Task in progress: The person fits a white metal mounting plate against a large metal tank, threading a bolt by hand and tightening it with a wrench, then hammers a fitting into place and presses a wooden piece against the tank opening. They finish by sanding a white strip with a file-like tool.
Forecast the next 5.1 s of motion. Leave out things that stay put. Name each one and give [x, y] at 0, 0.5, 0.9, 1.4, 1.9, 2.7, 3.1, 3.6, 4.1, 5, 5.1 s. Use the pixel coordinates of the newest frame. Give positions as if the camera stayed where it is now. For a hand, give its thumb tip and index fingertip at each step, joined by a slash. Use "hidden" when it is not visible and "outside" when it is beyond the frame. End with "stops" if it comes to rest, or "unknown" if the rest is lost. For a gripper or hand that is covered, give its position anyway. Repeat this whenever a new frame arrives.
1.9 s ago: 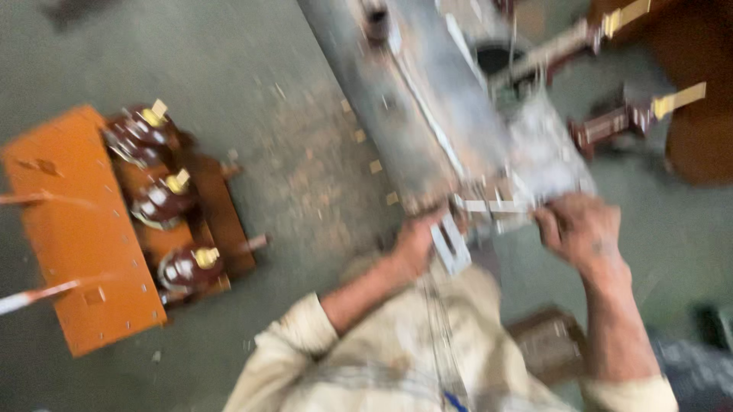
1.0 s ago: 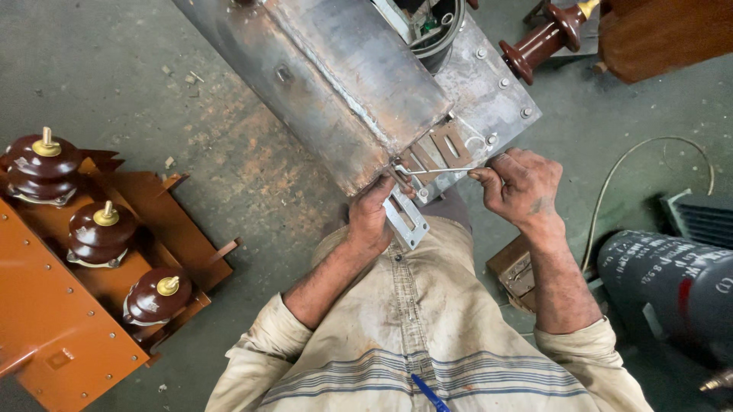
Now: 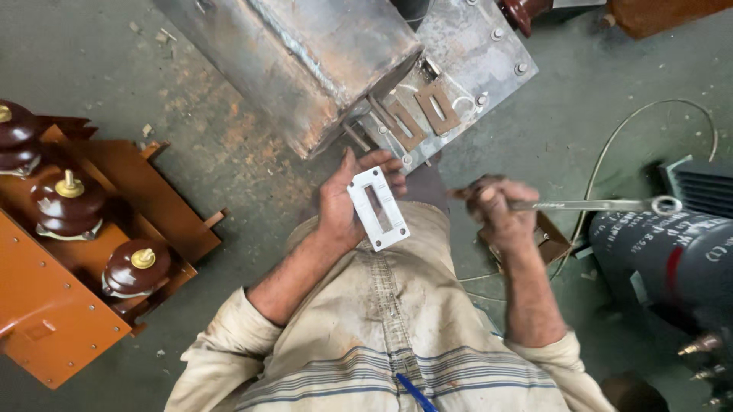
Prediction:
white slotted metal plate: [378, 208] [433, 193] [429, 201] [406, 216] [421, 205] [446, 176] [444, 183] [463, 189] [465, 197] [457, 213] [455, 211]
steel ring wrench: [578, 205] [541, 236] [553, 281] [486, 335] [568, 233] [550, 226] [544, 234] [550, 218] [526, 240] [487, 225] [486, 226]
left hand: [343, 149]/[385, 154] [384, 169]/[410, 155] [381, 178]/[401, 159] [363, 215]/[380, 172] [380, 221]/[386, 186] [397, 173]/[425, 150] [377, 166]/[410, 144] [395, 172]/[414, 157] [397, 183]/[421, 165] [404, 182]/[430, 172] [405, 185]/[428, 173]
right hand: [479, 196]/[473, 198] [443, 208]/[461, 181] [445, 232]/[456, 211] [441, 242]/[436, 233] [460, 222]/[478, 199] [441, 210]/[482, 166] [424, 217]/[473, 160] [428, 218]/[480, 158] [420, 208]/[471, 148] [409, 185]/[444, 133] [409, 182]/[442, 131]

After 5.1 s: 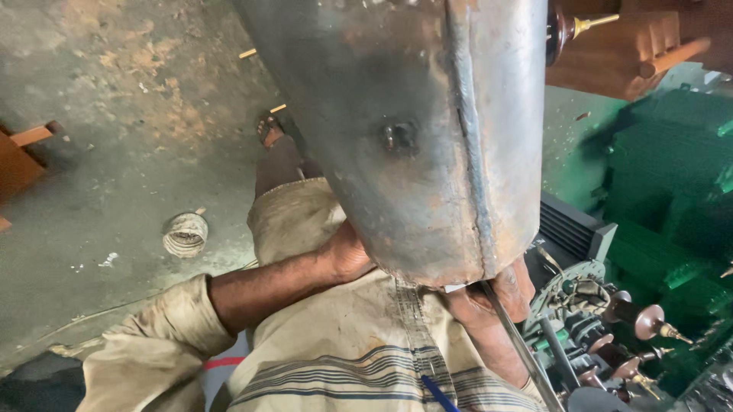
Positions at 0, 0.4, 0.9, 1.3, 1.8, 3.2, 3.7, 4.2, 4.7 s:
white slotted metal plate: [458, 286] [451, 257] [444, 235] [361, 262] [399, 270] [405, 256] [391, 256] [380, 275] [379, 287]
steel ring wrench: [519, 346] [489, 330] [498, 291] [449, 282] [431, 215] [448, 217] [429, 220] [394, 207] [378, 198]
left hand: [399, 230]/[411, 212] [390, 212]/[410, 205] [406, 210]/[427, 196] [371, 240]/[384, 221] [425, 257]/[430, 219] [427, 241]/[431, 216] [415, 248]/[414, 222] [413, 264]/[404, 187] [407, 275]/[408, 190]
right hand: [434, 261]/[480, 227] [417, 253]/[477, 235] [427, 255]/[474, 238] [436, 286]/[424, 239] [444, 224]/[440, 214] [464, 217]/[460, 221] [443, 226]/[436, 219] [403, 223]/[378, 229] [386, 219]/[357, 222]

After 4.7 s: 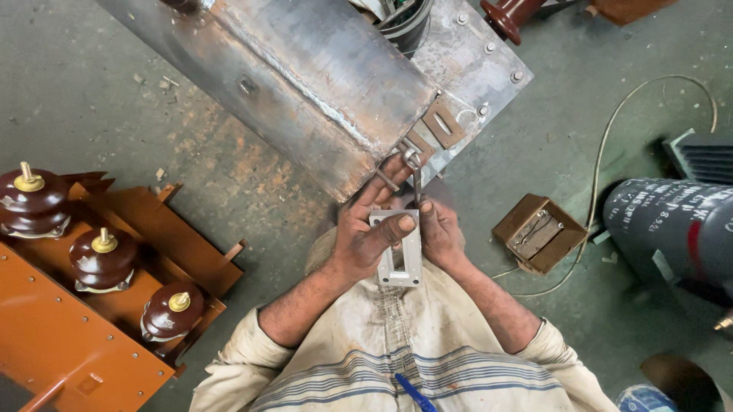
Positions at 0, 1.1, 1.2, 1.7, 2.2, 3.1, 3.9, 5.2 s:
white slotted metal plate: [396, 247] [407, 244] [408, 237] [435, 201] [454, 203] [471, 193] [483, 204] [493, 222]
steel ring wrench: [418, 192] [425, 196] [435, 198] [481, 181] [521, 219] [525, 176] [521, 172] [539, 159]
left hand: [409, 225]/[398, 158] [413, 212]/[407, 163] [414, 210]/[412, 168] [429, 214]/[427, 183] [420, 189]/[425, 177] [408, 190]/[423, 169] [410, 188]/[422, 165] [461, 229]/[457, 204]
right hand: [428, 206]/[412, 222] [428, 217]/[411, 234] [426, 216]/[415, 229] [442, 235]/[468, 182] [454, 260]/[505, 218] [457, 224]/[508, 174] [481, 208]/[507, 174] [506, 195]/[537, 190]

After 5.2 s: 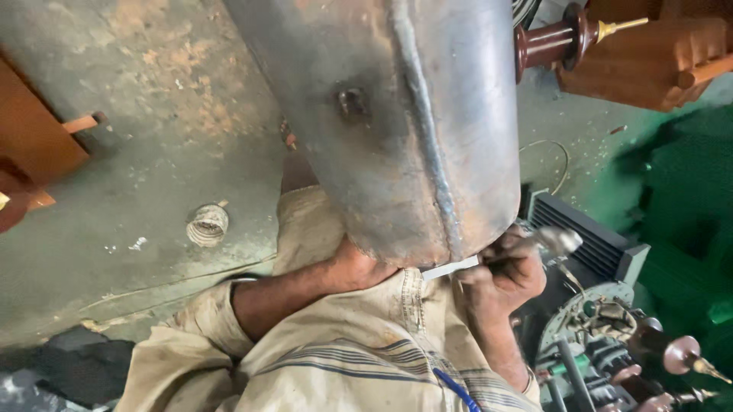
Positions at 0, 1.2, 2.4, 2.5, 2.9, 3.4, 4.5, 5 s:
white slotted metal plate: [450, 268] [436, 276] hidden hidden hidden [439, 271] [402, 250] [419, 228]
steel ring wrench: [521, 245] [523, 255] [534, 309] [537, 312] [543, 304] [482, 284] [479, 210] [473, 210]
left hand: [412, 253]/[417, 227] [393, 261]/[408, 236] [404, 243]/[421, 232] [408, 242]/[424, 232] [419, 249]/[435, 235] [364, 208]/[396, 205] [384, 205]/[407, 203] [402, 190]/[407, 194]
right hand: [485, 266]/[501, 262] [536, 279]/[492, 248] [463, 284]/[489, 270] [465, 288]/[490, 271] [473, 287]/[494, 265] [432, 283]/[473, 259] [437, 265]/[449, 220] [431, 254]/[439, 220]

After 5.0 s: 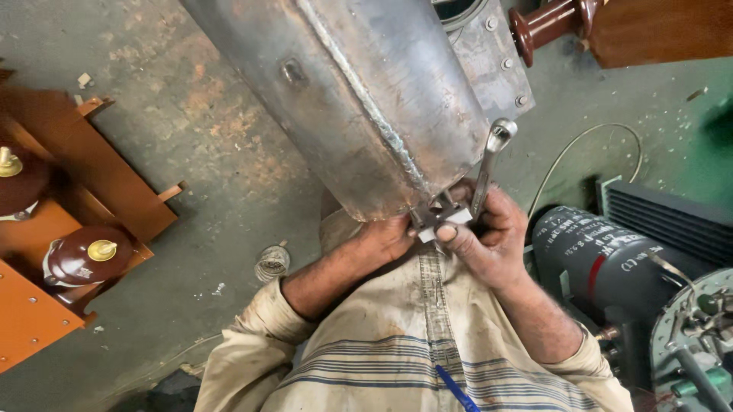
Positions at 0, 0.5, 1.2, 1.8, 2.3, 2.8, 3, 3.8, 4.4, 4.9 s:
white slotted metal plate: [440, 216] [412, 207] [350, 243] [360, 238] [377, 237] [428, 208] [434, 204] [418, 206] [430, 222] [416, 207]
steel ring wrench: [483, 183] [503, 189] [393, 224] [396, 231] [423, 228] [500, 228] [503, 219] [509, 172] [504, 190] [489, 194]
left hand: [421, 186]/[428, 189] [418, 189]/[441, 179] [374, 214]/[370, 201] [373, 208]/[373, 190] [388, 199]/[392, 194] [441, 179]/[456, 149] [446, 175]/[461, 144] [425, 176]/[447, 147] [425, 186]/[443, 169] [404, 157]/[433, 161]
right hand: [448, 233]/[454, 202] [480, 232]/[474, 189] [402, 250]/[405, 224] [404, 249]/[401, 229] [436, 252]/[435, 225] [556, 257]/[539, 252] [555, 247]/[540, 241] [578, 216]/[569, 213] [584, 273]/[581, 270] [641, 293]/[569, 271]

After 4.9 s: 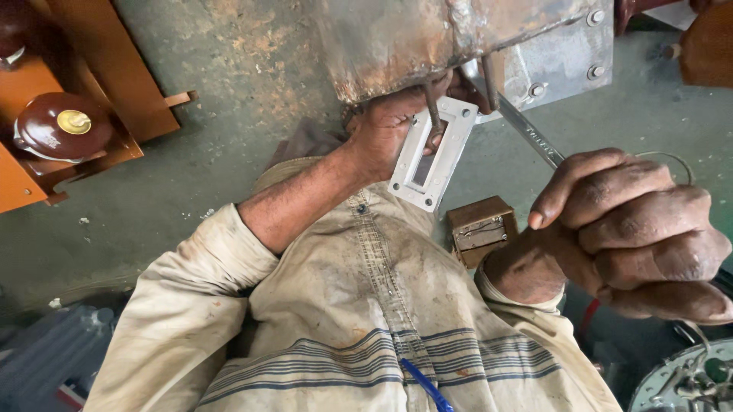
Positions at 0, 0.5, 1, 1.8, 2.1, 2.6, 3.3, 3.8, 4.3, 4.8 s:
white slotted metal plate: [433, 151] [428, 154] [411, 161] [418, 158] [420, 156] [415, 179] [497, 176] [505, 188] [517, 197] [508, 208]
steel ring wrench: [536, 140] [544, 135] [492, 163] [462, 164] [464, 162] [475, 199] [515, 222] [523, 226] [534, 235] [517, 236]
left hand: [436, 79]/[470, 98] [438, 86]/[482, 104] [428, 118]/[458, 98] [432, 99]/[444, 105] [431, 95]/[444, 92] [425, 110]/[453, 119] [421, 113]/[463, 104] [412, 106]/[455, 105] [420, 129]/[453, 94] [434, 141]/[454, 118]
right hand: [731, 313]/[612, 268] outside/[644, 265] [710, 367]/[585, 296] [521, 343]/[494, 294] [537, 343]/[498, 284] [532, 339]/[519, 297] [464, 192]/[538, 155] [467, 194]/[549, 157] [479, 203]/[559, 184] [464, 211]/[540, 186]

